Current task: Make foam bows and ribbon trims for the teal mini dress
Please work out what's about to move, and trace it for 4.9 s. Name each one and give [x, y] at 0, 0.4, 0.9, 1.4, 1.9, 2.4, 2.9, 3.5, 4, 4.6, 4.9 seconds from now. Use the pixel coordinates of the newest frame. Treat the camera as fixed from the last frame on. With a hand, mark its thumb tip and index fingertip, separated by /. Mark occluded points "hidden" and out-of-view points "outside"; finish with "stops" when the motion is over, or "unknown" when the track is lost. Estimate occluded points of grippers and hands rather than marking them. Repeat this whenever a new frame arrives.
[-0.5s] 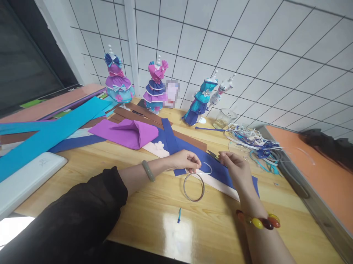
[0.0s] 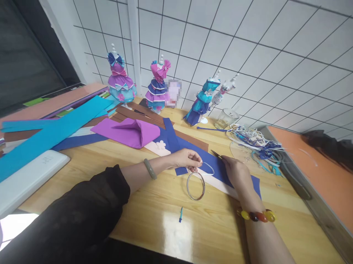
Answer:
small thread snips: [217, 155] [219, 167] [211, 171] [211, 169] [210, 169] [209, 169] stops
narrow navy trim strip with white backing: [196, 163] [200, 161] [204, 164] [204, 164] [203, 166] [203, 166] [202, 165] [202, 166] [201, 165] [201, 165] [199, 168]
left hand: [204, 167]/[202, 165] [204, 164]/[202, 163] [205, 168]/[204, 165] [205, 169]/[205, 165] [205, 169]/[205, 165] [205, 170]/[205, 165] [205, 170]/[205, 164] [206, 171]/[206, 164] [204, 171]/[206, 160] [204, 175]/[207, 162] [204, 177]/[208, 165]
right hand: [225, 161]/[220, 159] [223, 167]/[216, 170] [216, 171]/[214, 179] [215, 170]/[214, 179] [214, 169]/[216, 178] [213, 168]/[216, 178] [212, 168]/[216, 178] [211, 169]/[219, 180] [212, 167]/[219, 179] [214, 168]/[218, 178] [212, 168]/[214, 178]

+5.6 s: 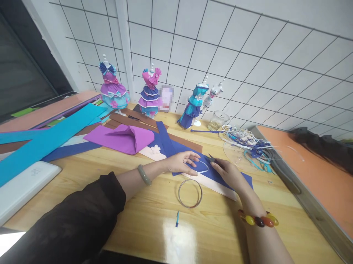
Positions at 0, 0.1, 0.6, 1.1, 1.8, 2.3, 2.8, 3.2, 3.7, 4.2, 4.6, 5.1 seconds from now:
thin roll of tape: [190, 193] [190, 193] [190, 188] [196, 202] stops
narrow navy trim strip with white backing: [192, 169] [192, 168] [190, 163] [188, 160] [197, 170] [199, 166] [201, 162] stops
left hand: [197, 177]/[201, 160] [198, 178]/[201, 158] [197, 171]/[198, 153] [189, 145]/[198, 150] [192, 149]/[204, 165] [192, 150]/[204, 165] [200, 170]/[201, 168] [201, 168]/[199, 170] [200, 165]/[197, 167] [199, 161]/[196, 164] [198, 162]/[197, 165] [200, 164]/[198, 166]
right hand: [212, 164]/[210, 161] [212, 165]/[211, 160] [195, 183]/[194, 181] [201, 183]/[201, 188] [205, 165]/[203, 164] [204, 165]/[203, 168] [205, 164]/[203, 169] [202, 164]/[202, 169] [204, 162]/[201, 168] [208, 161]/[201, 160] [201, 164]/[199, 161] [202, 163]/[201, 166]

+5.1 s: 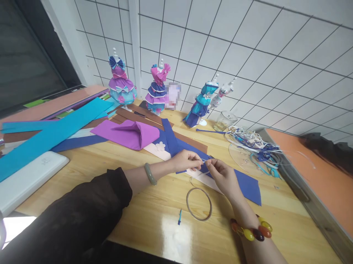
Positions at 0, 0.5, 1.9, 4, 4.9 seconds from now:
teal and navy mini dress on a mannequin: [201, 103] [201, 103] [201, 103] [202, 103] [201, 125]
narrow navy trim strip with white backing: [204, 161] [203, 162] [204, 160] [192, 149] [165, 92]
left hand: [205, 164]/[203, 166] [204, 163]/[202, 165] [203, 162]/[202, 164] [194, 145]/[195, 149] [161, 106]/[170, 117]
right hand: [207, 163]/[206, 166] [207, 165]/[204, 166] [209, 163]/[205, 160] [216, 74]/[225, 61] [217, 94]/[230, 69]

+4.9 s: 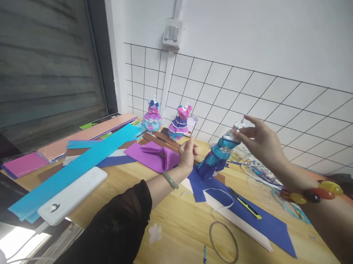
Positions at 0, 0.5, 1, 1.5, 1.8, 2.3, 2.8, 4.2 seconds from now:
narrow navy trim strip with white backing: [194, 128] [201, 143] [198, 134] [194, 130] [193, 130] [228, 161] [229, 162] [229, 142]
left hand: [191, 139]/[196, 147] [206, 146]/[205, 147] [198, 139]/[198, 142] [192, 135]/[195, 138] [192, 133]/[194, 137] [223, 157]/[220, 164] [229, 163]/[228, 167] [223, 138]/[221, 139]
right hand: [236, 134]/[244, 118] [234, 138]/[246, 121] [238, 153]/[262, 132] [164, 242]/[163, 208] [161, 239]/[159, 206] [228, 178]/[243, 160] [233, 166]/[247, 150] [241, 152]/[238, 147]

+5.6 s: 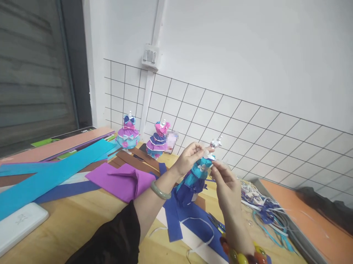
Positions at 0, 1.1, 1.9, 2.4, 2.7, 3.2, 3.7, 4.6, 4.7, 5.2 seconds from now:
left hand: [206, 151]/[204, 151] [210, 155]/[209, 155] [207, 152]/[205, 152] [203, 148]/[203, 147] [197, 147]/[199, 144] [209, 159]/[211, 151] [210, 158]/[211, 150] [212, 162]/[217, 162] stops
right hand: [215, 169]/[212, 163] [207, 175]/[207, 162] [213, 170]/[210, 162] [221, 168]/[222, 163] [219, 168]/[223, 159] [217, 168]/[222, 157] [218, 169]/[217, 162] [217, 172]/[213, 160] [218, 172]/[213, 160] [221, 171]/[218, 160]

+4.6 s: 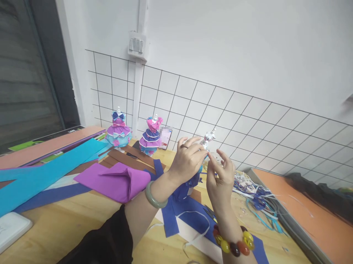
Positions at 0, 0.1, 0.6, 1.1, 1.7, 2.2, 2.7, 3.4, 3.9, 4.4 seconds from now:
left hand: [206, 155]/[210, 155] [206, 155]/[211, 154] [205, 155]/[211, 155] [210, 157]/[215, 159] [211, 159]/[216, 159] [211, 158]/[215, 159] [211, 159]/[216, 159] [200, 152]/[205, 142] [202, 153]/[208, 144] [204, 155]/[209, 145]
right hand: [211, 165]/[207, 154] [212, 166]/[206, 154] [215, 164]/[211, 154] [216, 162]/[212, 159] [217, 163]/[215, 160] [216, 162]/[213, 159] [216, 161]/[212, 160] [212, 161]/[208, 158] stops

